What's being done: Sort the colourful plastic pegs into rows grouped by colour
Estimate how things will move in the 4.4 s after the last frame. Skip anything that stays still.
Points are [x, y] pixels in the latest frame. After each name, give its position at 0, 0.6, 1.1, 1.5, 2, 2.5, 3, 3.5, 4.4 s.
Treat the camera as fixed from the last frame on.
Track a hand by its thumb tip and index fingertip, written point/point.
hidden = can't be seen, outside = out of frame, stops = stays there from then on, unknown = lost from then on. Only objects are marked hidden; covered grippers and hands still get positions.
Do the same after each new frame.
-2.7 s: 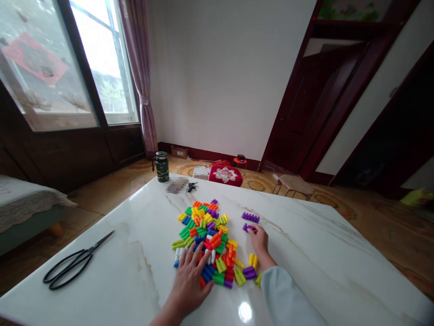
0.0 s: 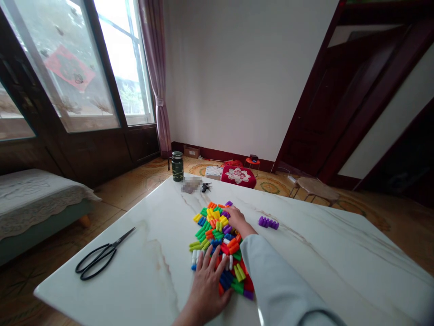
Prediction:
purple peg block: [226, 215] [224, 215] [245, 215] [276, 253] [270, 245] [281, 257] [277, 249] [280, 230] [275, 227]
purple peg block: hidden hidden [250, 220] [282, 270] [262, 268] stops
right hand: [230, 218]/[223, 211] [225, 221]/[222, 213] [245, 220]/[244, 214] [279, 252]/[275, 251] [269, 245]/[268, 239] [295, 267]/[290, 254] [275, 252]/[279, 248] [275, 231]/[279, 230] [277, 236]/[276, 232]

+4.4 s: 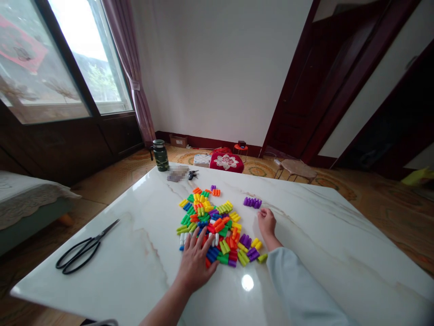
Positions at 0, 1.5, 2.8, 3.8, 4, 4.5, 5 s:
purple peg block: [245, 241] [233, 217] [251, 208] [248, 205] stops
left hand: [214, 260]/[215, 235] [213, 259]/[215, 235] [213, 258]/[215, 235] [214, 255]/[212, 232] [215, 257]/[212, 234] [216, 255]/[221, 240] [232, 231]/[237, 226]
right hand: [259, 212]/[259, 210] [231, 217]/[232, 217] [251, 212]/[253, 212] [236, 236]/[241, 226] [227, 236]/[233, 223] [242, 262]/[241, 243] [241, 262]/[242, 241]

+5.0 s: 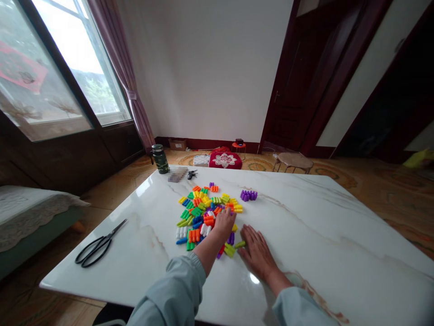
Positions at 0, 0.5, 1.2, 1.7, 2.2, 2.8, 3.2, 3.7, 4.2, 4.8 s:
purple peg block: hidden hidden [255, 233] [252, 237] [252, 234] [250, 225] [251, 221] [253, 202] stops
left hand: [230, 221]/[234, 217] [236, 219]/[238, 219] [245, 235]/[252, 235] [241, 248]/[249, 237] [220, 248]/[219, 230] [218, 247]/[218, 230] [218, 245]/[218, 230] [216, 243]/[218, 230] stops
right hand: [239, 248]/[240, 230] [246, 243]/[250, 224] [255, 235]/[253, 230] [252, 237]/[252, 234] [257, 235]/[257, 232] [252, 225]/[251, 222] [249, 220]/[256, 214] [252, 202]/[255, 201] [255, 204]/[257, 200] [245, 234]/[240, 225]

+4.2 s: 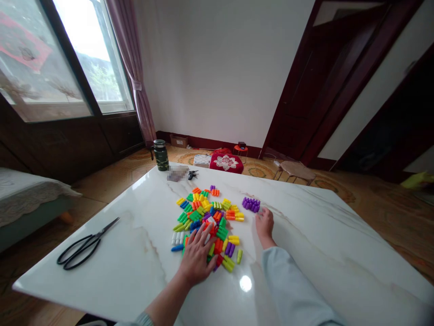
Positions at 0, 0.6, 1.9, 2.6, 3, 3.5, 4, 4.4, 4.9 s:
purple peg block: [218, 206] hidden hidden [221, 216] [233, 227] [237, 228] stops
small purple peg block: [212, 187] [212, 187] [212, 187] [212, 187] [212, 187] [213, 187] [213, 186] [219, 205] [221, 212]
left hand: [215, 255]/[218, 239] [214, 253]/[217, 239] [220, 227]/[225, 220] [222, 210]/[226, 212] [230, 218]/[229, 221] [210, 193]/[216, 186] [214, 186]/[215, 185] [218, 208]/[222, 202] [204, 221]/[213, 218]
right hand: [257, 214]/[260, 209] [246, 246]/[240, 235] stops

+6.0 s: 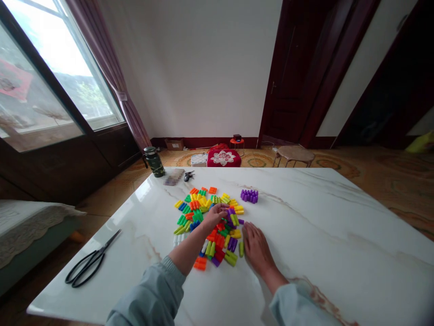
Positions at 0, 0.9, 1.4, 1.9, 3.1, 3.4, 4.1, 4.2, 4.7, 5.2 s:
purple peg block: [230, 216] [234, 220] [241, 236] [228, 226] [224, 220] [222, 213] [254, 211] [260, 218] [262, 222] [254, 208]
lime green peg block: [235, 219] [240, 226] [243, 224] [245, 223] hidden hidden [246, 224] stops
left hand: [229, 212]/[230, 209] [233, 227]/[234, 217] [239, 240]/[249, 233] [228, 231]/[237, 223] [211, 256]/[200, 233] [210, 255]/[200, 232] [209, 254]/[201, 233] stops
right hand: [247, 237]/[243, 224] [244, 237]/[242, 226] [248, 235]/[244, 225] [249, 234]/[245, 224] [234, 215]/[232, 213] [216, 219]/[224, 217] [249, 215]/[252, 220] [254, 219]/[261, 224] [265, 224]/[259, 219] [252, 212]/[253, 209]

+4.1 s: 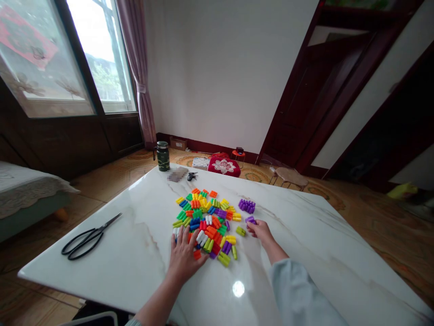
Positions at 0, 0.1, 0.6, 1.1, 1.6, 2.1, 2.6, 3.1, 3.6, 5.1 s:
purple peg block: [251, 220] [255, 228] [256, 232] [250, 218] [243, 211] stops
purple peg block: [222, 214] [222, 214] [222, 214] [222, 214] [222, 214] [222, 214] [221, 213] [252, 215] [250, 212] [250, 212]
right hand: [246, 223]/[248, 228] [250, 228]/[255, 234] [259, 235]/[254, 229] [247, 222]/[249, 219] [245, 216]/[245, 217] [247, 218]/[240, 214] [223, 217]/[219, 211] [247, 216]/[248, 215] [252, 216]/[254, 215] [218, 213]/[216, 210]

